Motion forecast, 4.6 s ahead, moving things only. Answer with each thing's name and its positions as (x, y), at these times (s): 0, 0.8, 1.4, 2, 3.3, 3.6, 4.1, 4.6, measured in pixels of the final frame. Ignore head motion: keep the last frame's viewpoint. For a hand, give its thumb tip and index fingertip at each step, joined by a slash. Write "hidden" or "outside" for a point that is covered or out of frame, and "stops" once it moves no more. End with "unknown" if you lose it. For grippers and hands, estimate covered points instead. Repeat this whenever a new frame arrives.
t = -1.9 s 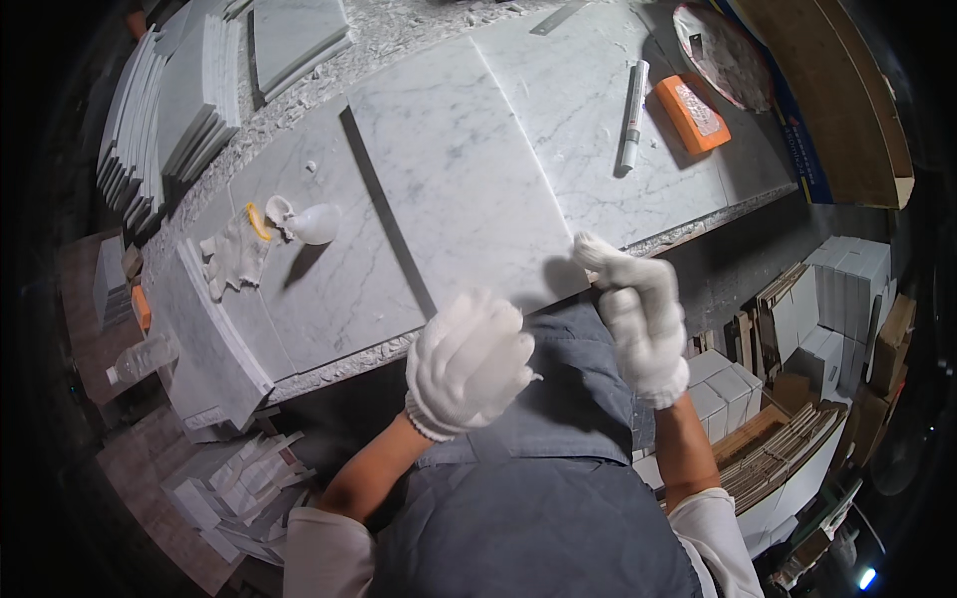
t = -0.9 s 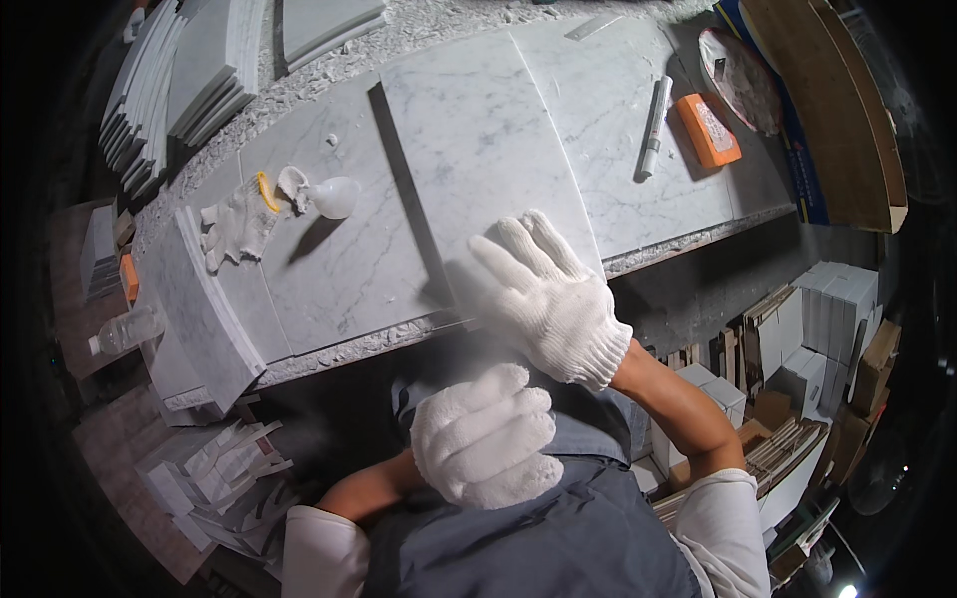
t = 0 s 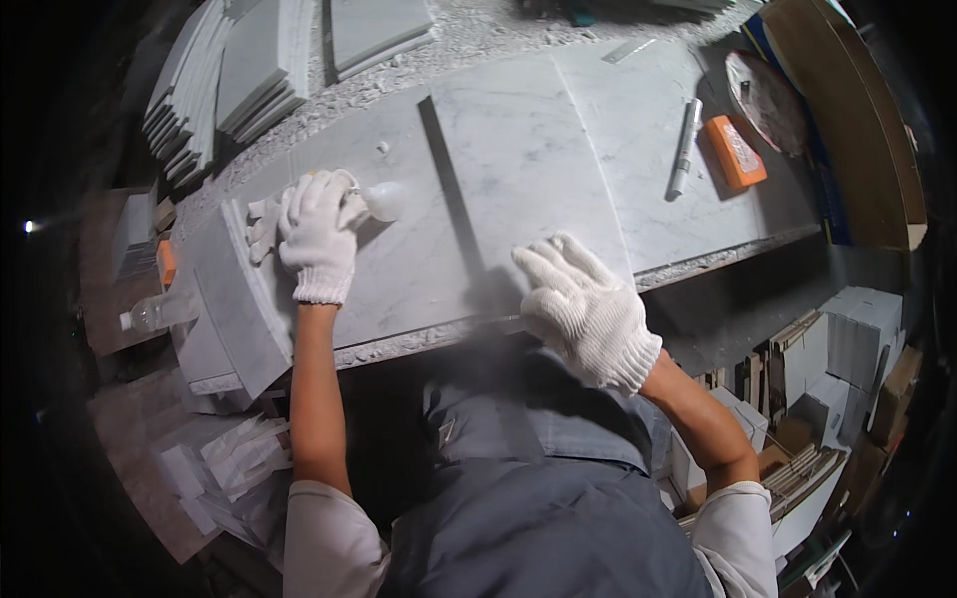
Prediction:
flat metal scraper blade: hidden (636, 299) (639, 299) (662, 286) (565, 207) (555, 211) (550, 206) (541, 208)
small white rag: (353, 203) (553, 218) (549, 202) (558, 196) hidden (329, 227) (328, 228) (326, 238)
left hand: (345, 206)/(334, 183) (516, 216)/(523, 199) (525, 231)/(543, 217) (527, 212)/(553, 194) (352, 259)/(337, 233) (347, 248)/(340, 234) (348, 249)/(340, 244) (318, 252)/(304, 234)
right hand: (538, 325)/(539, 306) (658, 349)/(652, 326) (657, 325)/(651, 313) (675, 310)/(670, 302) (602, 237)/(592, 212) (592, 243)/(582, 219) (589, 233)/(574, 208) (586, 228)/(567, 210)

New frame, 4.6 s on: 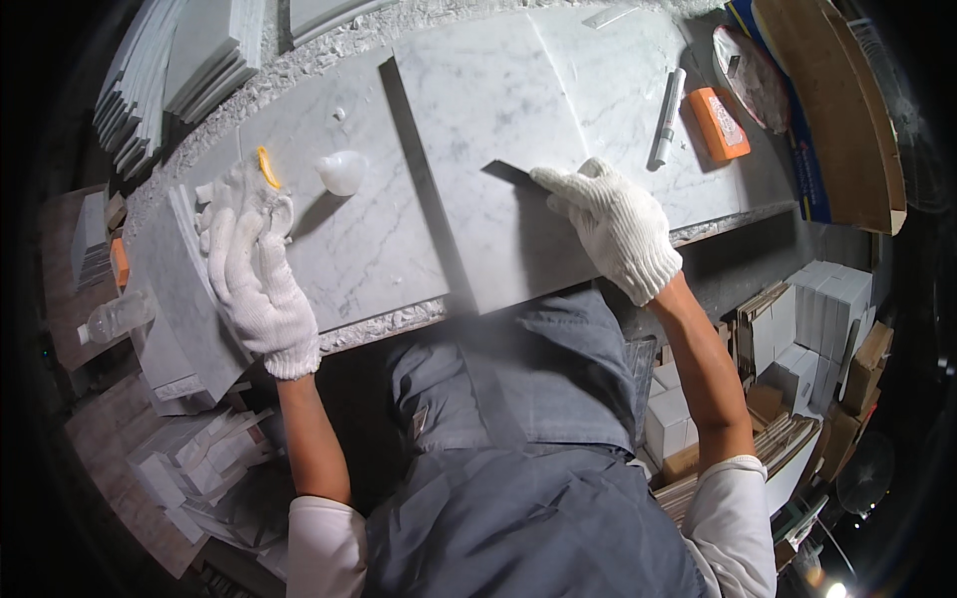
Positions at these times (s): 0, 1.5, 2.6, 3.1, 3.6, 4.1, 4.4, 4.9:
flat metal scraper blade: (514, 176) (682, 278) (613, 278) (579, 283) (592, 287) (646, 254) (616, 212) (539, 174)
left hand: (270, 236)/(253, 217) (585, 154)/(568, 98) (456, 294)/(433, 250) (450, 268)/(418, 241) (444, 218)/(429, 197) (458, 218)/(447, 194) (470, 216)/(453, 196) (482, 222)/(457, 194)
right hand: (563, 197)/(543, 178) (685, 321)/(665, 297) (616, 300)/(604, 289) (584, 309)/(580, 296) (585, 308)/(574, 304) (638, 277)/(625, 264) (625, 251)/(617, 233) (562, 218)/(564, 182)

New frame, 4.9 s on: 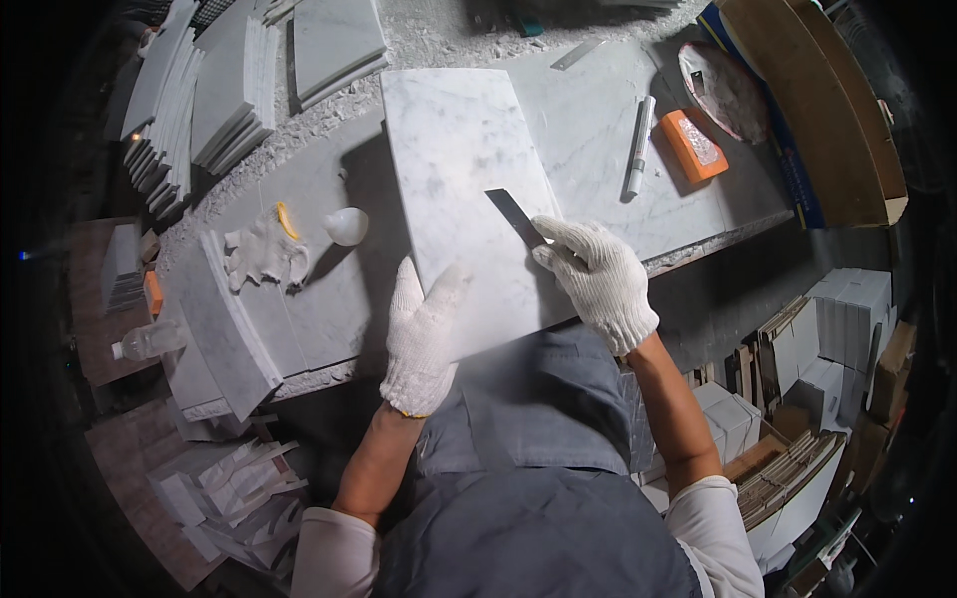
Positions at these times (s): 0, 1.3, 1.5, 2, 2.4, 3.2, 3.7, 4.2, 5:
flat metal scraper blade: (516, 218) (471, 197) (471, 191) (469, 187) (468, 187) (504, 195) (491, 208) (491, 215) (508, 221)
right hand: (539, 257)/(541, 223) (507, 226)/(498, 200) (506, 226)/(498, 198) (499, 219)/(495, 194) (497, 223)/(493, 195) (543, 227)/(533, 210) (529, 242)/(516, 217) (525, 243)/(516, 218) (536, 256)/(527, 230)

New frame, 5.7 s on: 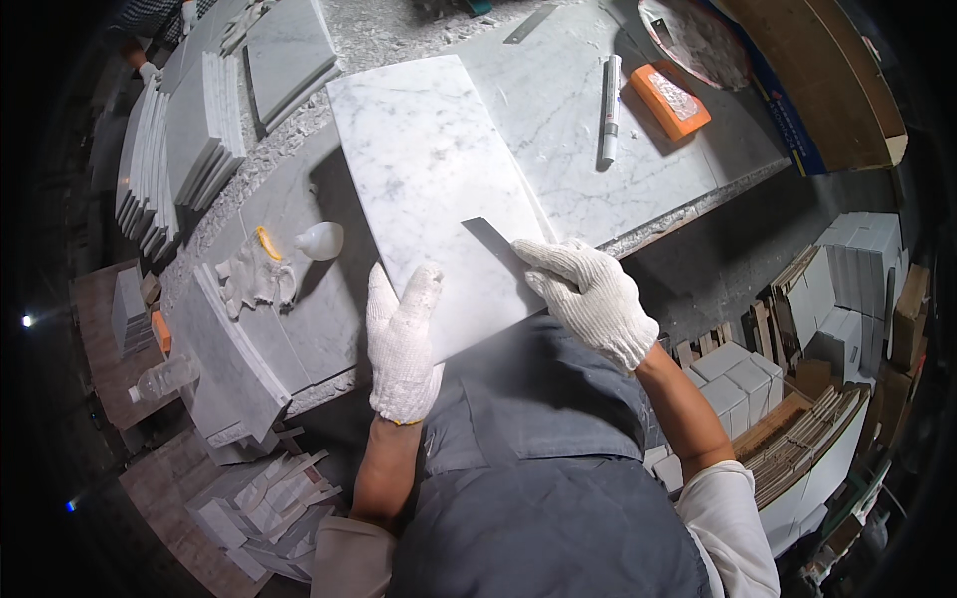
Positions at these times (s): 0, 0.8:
flat metal scraper blade: (496, 245) (565, 219)
right hand: (536, 276)/(528, 246) (579, 252)/(562, 254)

